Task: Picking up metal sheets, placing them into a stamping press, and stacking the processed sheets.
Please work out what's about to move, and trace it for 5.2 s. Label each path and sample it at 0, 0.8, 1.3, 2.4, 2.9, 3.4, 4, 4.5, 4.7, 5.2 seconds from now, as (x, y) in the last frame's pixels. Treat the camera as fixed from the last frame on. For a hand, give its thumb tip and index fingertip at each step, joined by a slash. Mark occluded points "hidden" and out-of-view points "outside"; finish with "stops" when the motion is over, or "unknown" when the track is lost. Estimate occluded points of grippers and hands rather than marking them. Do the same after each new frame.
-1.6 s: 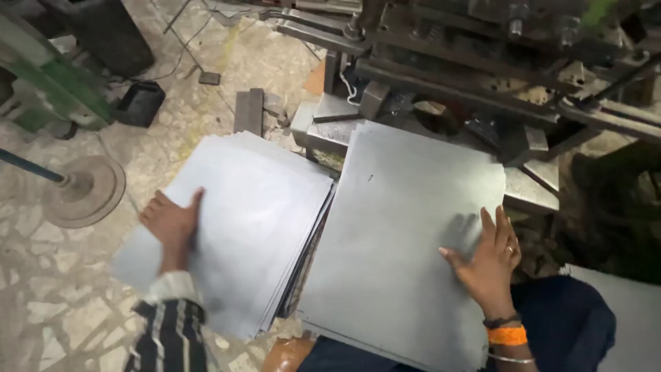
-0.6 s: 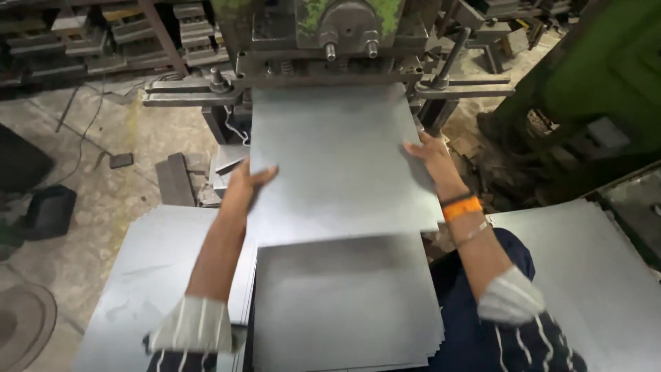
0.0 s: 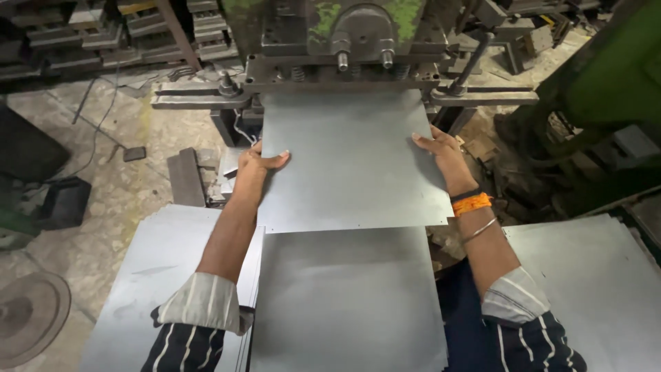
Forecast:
grey metal sheet: (349, 155) (337, 170) (320, 279) (350, 292) (350, 292) (350, 292) (350, 292) hidden hidden hidden
grey metal sheet: (160, 284) (160, 284) (160, 284) (325, 211) (348, 151) (351, 151) (346, 181) (331, 260) stops
grey metal sheet: hidden hidden hidden (165, 295) (165, 295) (165, 295) (165, 295) (165, 295) (165, 295) (135, 295)
left hand: (293, 156)/(282, 141) (285, 164)/(276, 151) (275, 262)/(244, 231) (247, 225)/(245, 194) (294, 154)/(279, 139) (291, 150)/(281, 136) (291, 203)/(278, 183) (261, 235)/(239, 219) (174, 266)/(132, 273) (88, 271)/(65, 283)
right hand: (413, 136)/(416, 128) (412, 144)/(418, 123) (377, 246)/(395, 197) (397, 206)/(404, 192) (406, 127)/(409, 120) (409, 129)/(411, 123) (404, 183)/(422, 155) (327, 238)/(334, 192) (240, 277)/(229, 243) (261, 255)/(254, 248)

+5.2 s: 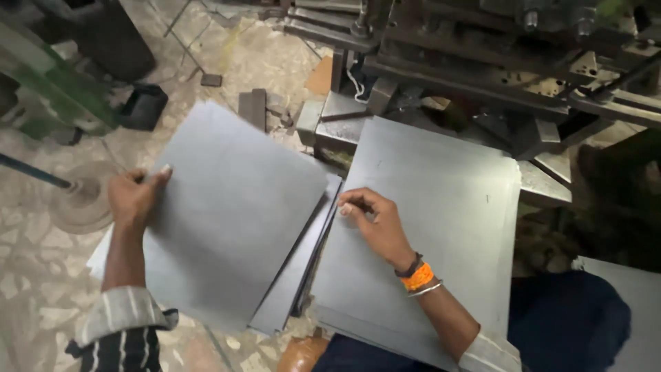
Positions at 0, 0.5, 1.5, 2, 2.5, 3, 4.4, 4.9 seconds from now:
grey metal sheet: (222, 212) (226, 234) (478, 175) (484, 114) (485, 120) (474, 203) (524, 249) (524, 249)
grey metal sheet: hidden hidden (255, 211) (255, 211) (255, 211) (255, 211) (418, 178) (499, 151)
left hand: (166, 174)/(144, 178) (212, 174)/(170, 183) (384, 173)/(379, 139) (393, 95)/(384, 82) (393, 91)/(383, 80) (377, 199)/(333, 156) (318, 132)/(317, 125) (399, 134)/(395, 125)
right hand: (346, 211)/(340, 202) (364, 211)/(357, 205) (527, 194)/(527, 181) (531, 118)/(534, 112) (530, 121)/(531, 113) (478, 238)/(552, 203) (478, 210)/(495, 195) (542, 152)/(547, 158)

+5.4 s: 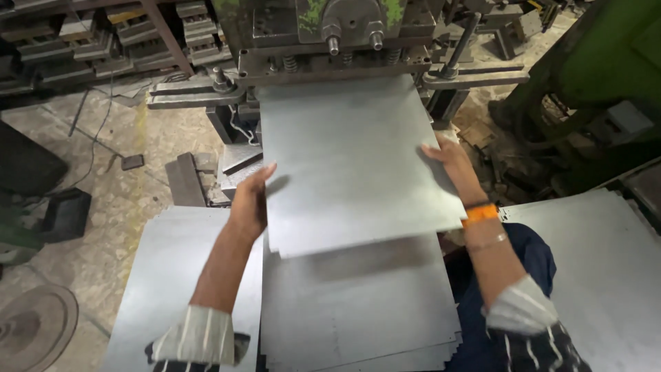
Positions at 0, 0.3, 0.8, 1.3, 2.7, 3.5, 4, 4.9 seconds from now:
grey metal sheet: (353, 160) (332, 152) (332, 155) (334, 161) hidden hidden hidden hidden
stack of metal sheets: (356, 305) (356, 305) (356, 305) (356, 305) (371, 282) outside (623, 317) (577, 313)
left hand: (271, 165)/(273, 166) (271, 154)/(262, 155) (271, 157)/(264, 157) (274, 157)/(270, 155) (286, 263)/(280, 270) (571, 317)/(541, 292) (472, 323)/(478, 302) (240, 261)/(239, 257)
right hand: (418, 146)/(420, 137) (401, 131)/(403, 123) (406, 136)/(405, 132) (403, 132)/(408, 122) (415, 239)/(414, 242) outside (647, 289)/outside (266, 277)/(264, 268)

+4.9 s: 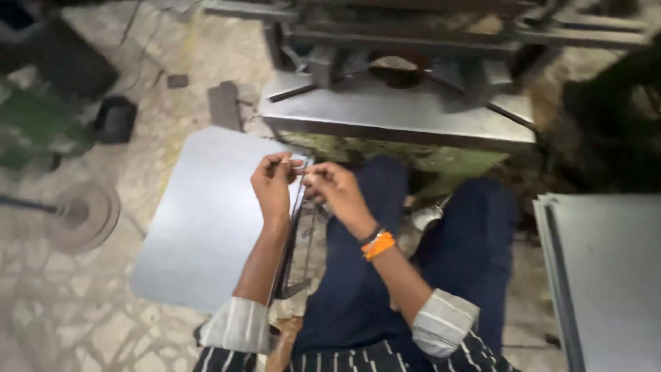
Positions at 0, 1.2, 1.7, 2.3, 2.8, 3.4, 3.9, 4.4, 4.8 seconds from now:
grey metal sheet: (212, 219) (236, 176) (405, 128) (409, 95) (404, 86) (393, 84) (389, 97) (375, 225) (351, 228)
left hand: (288, 161)/(288, 157) (153, 166)/(153, 175) (329, 137)/(312, 107) (326, 92)/(323, 84) (332, 82)/(324, 73) (325, 82)/(317, 76) (320, 87)/(313, 80) (302, 227)/(298, 202) (296, 207)/(288, 193)
right hand: (313, 178)/(310, 171) (324, 182)/(325, 160) (485, 126)/(486, 111) (486, 75)/(487, 65) (474, 67)/(477, 63) (464, 69)/(467, 66) (460, 74)/(463, 65) (439, 216)/(443, 196) (433, 208)/(462, 187)

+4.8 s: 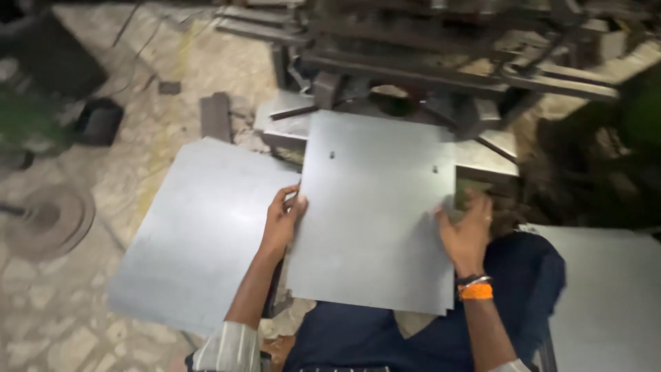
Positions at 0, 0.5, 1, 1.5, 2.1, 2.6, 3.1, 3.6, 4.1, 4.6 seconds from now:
grey metal sheet: (374, 212) (430, 227) (430, 227) (430, 227) (430, 227) (430, 227) (430, 227) hidden hidden hidden
grey metal sheet: (198, 236) (195, 231) (350, 180) (427, 147) (417, 114) (409, 116) (407, 122) (394, 212) (389, 232) (389, 232)
grey metal sheet: hidden (216, 210) (216, 210) (216, 210) (216, 210) (216, 210) (216, 210) (216, 210) (216, 210) (202, 215)
left hand: (305, 203)/(298, 189) (138, 196)/(123, 214) (258, 175)/(257, 161) (358, 143)/(348, 128) (347, 94)/(340, 84) (341, 93)/(336, 84) (336, 96)/(330, 91) (323, 209)/(313, 192) (211, 190)/(185, 182) (124, 176)/(120, 197)
right hand: (434, 211)/(461, 193) (318, 214)/(314, 195) (423, 184)/(421, 193) (499, 146)/(495, 141) (484, 109)/(484, 100) (479, 111)/(479, 106) (474, 111)/(478, 102) (458, 196)/(460, 193) (340, 190)/(341, 174) (293, 203)/(297, 182)

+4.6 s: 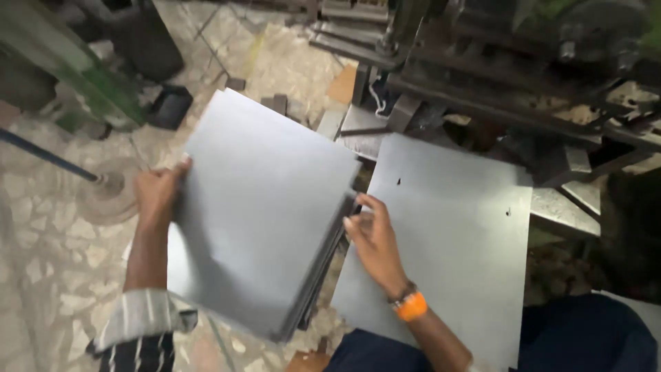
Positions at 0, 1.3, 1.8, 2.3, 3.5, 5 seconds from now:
grey metal sheet: (258, 212) (521, 157) (512, 156) (510, 166) (461, 260) (461, 260)
grey metal sheet: hidden (279, 200) (279, 200) (279, 200) (235, 217) (493, 152)
left hand: (193, 161)/(184, 179) (445, 125)/(435, 104) (427, 123)/(416, 104) (415, 134)/(405, 116) (179, 173)/(164, 186) (434, 120)/(424, 110)
right hand: (351, 220)/(357, 198) (583, 148)/(584, 139) (579, 148)/(578, 149) (582, 158)/(593, 143) (340, 227)/(335, 211) (572, 139)/(574, 133)

